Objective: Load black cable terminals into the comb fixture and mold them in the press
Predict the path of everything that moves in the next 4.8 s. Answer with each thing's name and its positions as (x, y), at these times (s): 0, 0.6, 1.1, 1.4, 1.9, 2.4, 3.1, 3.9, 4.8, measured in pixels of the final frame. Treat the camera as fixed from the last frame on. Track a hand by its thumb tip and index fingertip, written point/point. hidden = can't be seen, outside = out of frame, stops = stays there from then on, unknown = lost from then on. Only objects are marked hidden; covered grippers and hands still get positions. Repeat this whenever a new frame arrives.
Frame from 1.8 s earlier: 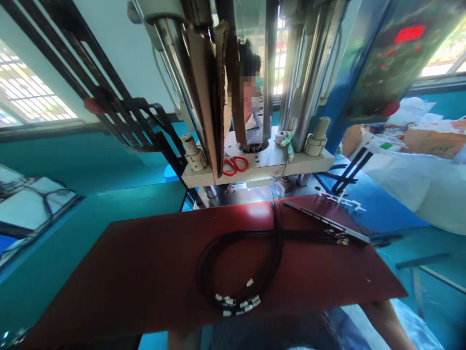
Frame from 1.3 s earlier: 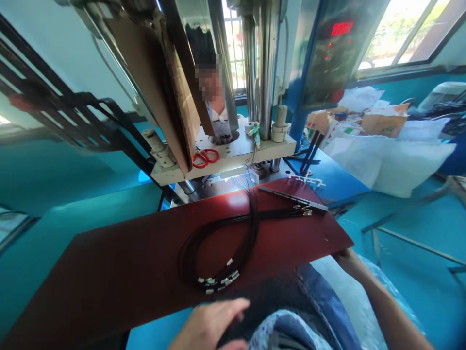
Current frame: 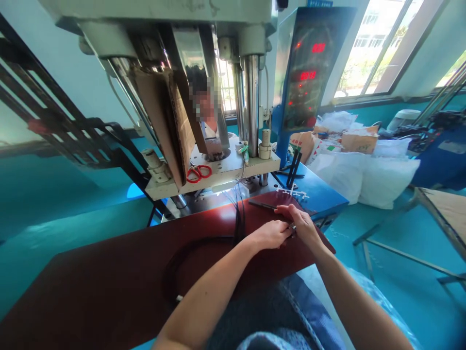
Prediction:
metal comb fixture bar: (275, 209) (276, 209) (289, 214) (293, 213) (286, 213) stops
left hand: (293, 229)/(289, 240) (281, 210)/(281, 216) (285, 217)/(284, 224) (291, 231)/(286, 236) (291, 231)/(289, 239) (285, 219)/(282, 227) (288, 226)/(288, 229) (288, 220)/(286, 222) (281, 214)/(280, 218)
right hand: (290, 204)/(277, 209) (291, 207)/(286, 202) (296, 231)/(295, 228) (299, 217)/(292, 219) (291, 217)/(285, 220) (296, 218)/(290, 218) (294, 219)/(286, 215) (293, 219)/(289, 210) (295, 221)/(291, 210)

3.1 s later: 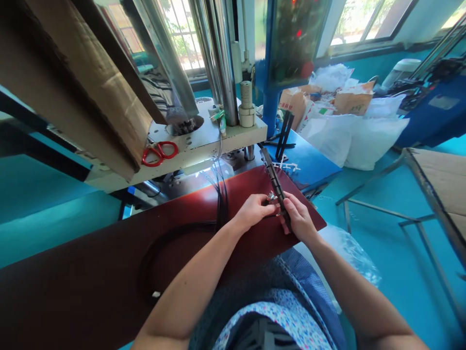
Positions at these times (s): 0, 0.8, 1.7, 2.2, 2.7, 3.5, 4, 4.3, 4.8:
left hand: (278, 206)/(278, 208) (278, 200)/(276, 202) (270, 193)/(269, 197) (272, 195)/(272, 198) (261, 185)/(261, 192) (265, 183)/(262, 188) (264, 177)/(256, 184) (266, 180)/(258, 188) (266, 183)/(258, 188)

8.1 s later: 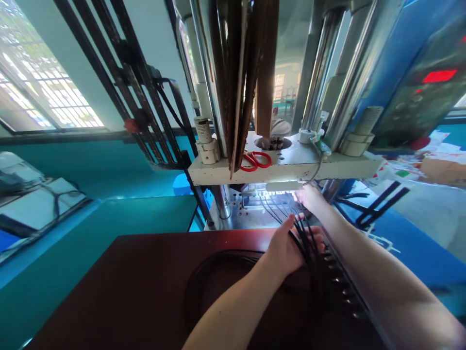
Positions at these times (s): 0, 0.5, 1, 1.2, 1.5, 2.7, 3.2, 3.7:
metal comb fixture bar: (348, 282) (348, 282) (348, 282) (348, 282) (346, 273) (282, 199) (277, 195) (273, 192)
metal comb fixture bar: (280, 193) (348, 219) (402, 278) (381, 282) (347, 255) stops
black cable bundle with terminals: (226, 256) (226, 256) (226, 256) (226, 256) (226, 256) (282, 296) (264, 237) (263, 248)
black cable bundle with terminals: (309, 253) outside (179, 294) (127, 275) (92, 262) stops
left hand: (295, 214)/(306, 218) outside unknown
right hand: (295, 177)/(293, 182) (370, 215)/(366, 216) (436, 301)/(430, 292) (409, 310)/(406, 299) (365, 325)/(362, 300) (298, 200)/(295, 199) unknown

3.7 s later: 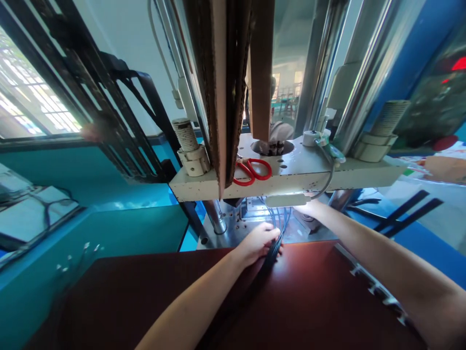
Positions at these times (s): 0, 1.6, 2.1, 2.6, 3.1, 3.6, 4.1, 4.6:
left hand: (278, 230)/(276, 229) (277, 210)/(275, 201) (277, 208)/(275, 199) (277, 208)/(277, 199) (268, 205)/(265, 194) (267, 217)/(266, 201) (256, 214)/(264, 195) (246, 209)/(250, 197)

